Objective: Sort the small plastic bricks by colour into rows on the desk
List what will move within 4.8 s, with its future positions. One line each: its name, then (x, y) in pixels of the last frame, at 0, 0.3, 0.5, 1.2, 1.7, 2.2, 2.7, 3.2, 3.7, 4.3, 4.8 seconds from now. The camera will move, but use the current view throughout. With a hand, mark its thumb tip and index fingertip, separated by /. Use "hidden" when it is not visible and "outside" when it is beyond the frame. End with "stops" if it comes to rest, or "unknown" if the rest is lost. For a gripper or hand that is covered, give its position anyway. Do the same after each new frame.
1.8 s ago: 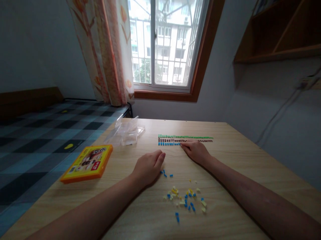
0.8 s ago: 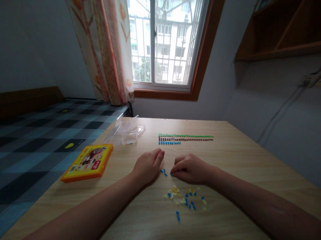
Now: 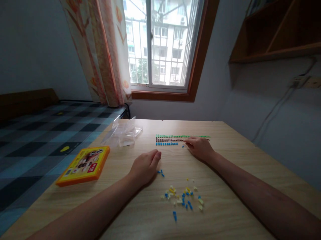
small blue brick: (161, 171) (161, 171) (161, 171) (161, 171) (161, 171) (161, 171) (162, 172) (183, 148) (181, 144) stops
right hand: (186, 145)/(184, 145) (186, 148)/(185, 150) (186, 147)/(184, 149) (182, 145)/(179, 146) (182, 145)/(179, 144) (181, 147)/(177, 146) (170, 174)/(165, 174) (185, 148)/(183, 149) (185, 145)/(180, 145) stops

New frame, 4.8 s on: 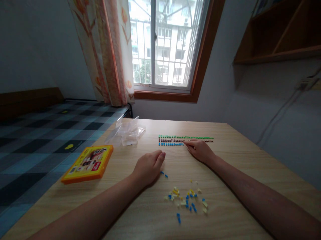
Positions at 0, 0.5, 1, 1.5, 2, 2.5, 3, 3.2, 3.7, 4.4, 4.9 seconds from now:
small blue brick: (166, 177) (166, 177) (182, 154) (185, 145) (184, 145) (184, 145) (184, 145) (184, 145) (184, 145) hidden hidden
small blue brick: (162, 173) (162, 173) (162, 173) (162, 173) (162, 173) (162, 173) (164, 172) (173, 166) (187, 145) stops
left hand: (164, 154)/(163, 162) (162, 153)/(163, 161) (162, 153)/(162, 161) (162, 153)/(162, 161) (162, 153)/(162, 161) (161, 151)/(162, 159) stops
right hand: (187, 145)/(182, 144) (174, 178)/(166, 179) (185, 155)/(182, 157) (187, 145)/(184, 146) (187, 145)/(183, 145) (185, 147)/(181, 146) (170, 175)/(166, 176) (177, 167)/(177, 170) (189, 146)/(187, 147) stops

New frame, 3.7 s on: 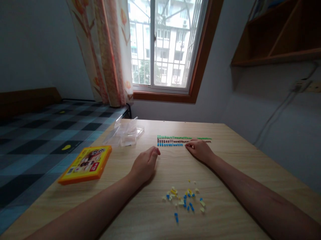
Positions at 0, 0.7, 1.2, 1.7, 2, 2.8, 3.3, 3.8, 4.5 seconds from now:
left hand: (157, 150)/(159, 157) (159, 150)/(160, 157) (159, 151)/(160, 158) (161, 153)/(159, 162) (169, 174)/(160, 178) (166, 192)/(160, 186) (162, 195)/(159, 185) (164, 195)/(160, 184) (166, 194)/(160, 184)

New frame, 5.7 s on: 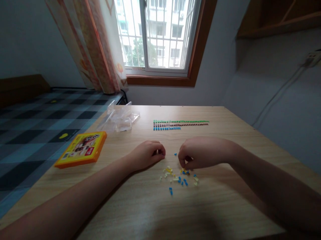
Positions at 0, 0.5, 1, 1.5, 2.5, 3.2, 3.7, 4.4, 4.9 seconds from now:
small blue brick: (176, 155) (176, 155) (176, 155) (176, 155) (175, 154) (182, 128) stops
left hand: (162, 156)/(163, 157) (161, 156)/(163, 157) (163, 155)/(164, 157) (163, 155)/(164, 156) (162, 152)/(165, 154) (160, 153)/(164, 155) (161, 153)/(164, 155) (161, 153)/(164, 155) (159, 145)/(161, 148)
right hand: (190, 165)/(188, 170) (196, 162)/(193, 165) (195, 161)/(194, 160) (190, 172)/(195, 167) (178, 155)/(176, 155) (184, 128)/(184, 129) (183, 129)/(182, 129) (183, 128)/(182, 128) (182, 131)/(180, 131)

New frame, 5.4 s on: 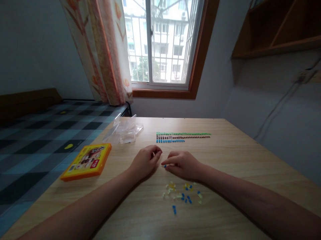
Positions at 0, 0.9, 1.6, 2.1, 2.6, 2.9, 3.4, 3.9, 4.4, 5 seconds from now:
small blue brick: (166, 167) (171, 162) (186, 140) stops
small blue brick: (174, 207) (174, 207) (174, 207) (174, 207) (174, 207) (174, 207) (174, 207) (174, 207) (174, 207) (172, 173)
left hand: (160, 153)/(161, 156) (159, 151)/(161, 155) (159, 151)/(161, 156) (159, 151)/(162, 156) (160, 152)/(162, 156) (165, 162)/(162, 167) (177, 207)/(184, 180) (174, 197)/(181, 188) (173, 210)/(177, 210) (171, 173)/(172, 176)
right hand: (167, 168)/(162, 167) (172, 162)/(170, 164) (188, 141)/(186, 141) (187, 141)/(186, 141) (188, 140)/(186, 140) (184, 147)/(189, 151) (184, 150)/(192, 153) (184, 149)/(189, 153) (184, 148)/(189, 152) (184, 153)/(188, 155)

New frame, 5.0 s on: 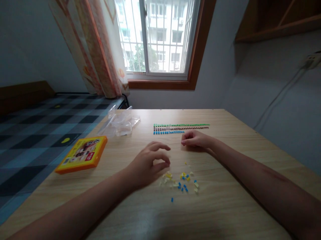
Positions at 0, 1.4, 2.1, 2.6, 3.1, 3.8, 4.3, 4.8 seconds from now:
small blue brick: (169, 164) (163, 155) (160, 156) hidden hidden hidden (164, 152) (165, 152)
small blue brick: (180, 184) (172, 160) (170, 152) hidden hidden (168, 152) stops
left hand: (167, 163)/(168, 167) (159, 156)/(163, 156) (158, 157)/(161, 155) (157, 155)/(160, 155) (160, 152)/(162, 153) (162, 152)/(164, 152) stops
right hand: (181, 144)/(185, 146) (175, 160)/(172, 162) (172, 153)/(170, 153) (168, 151)/(166, 152) (168, 151)/(167, 151) (172, 150)/(171, 150) (194, 177)/(192, 177) (195, 181)/(191, 182)

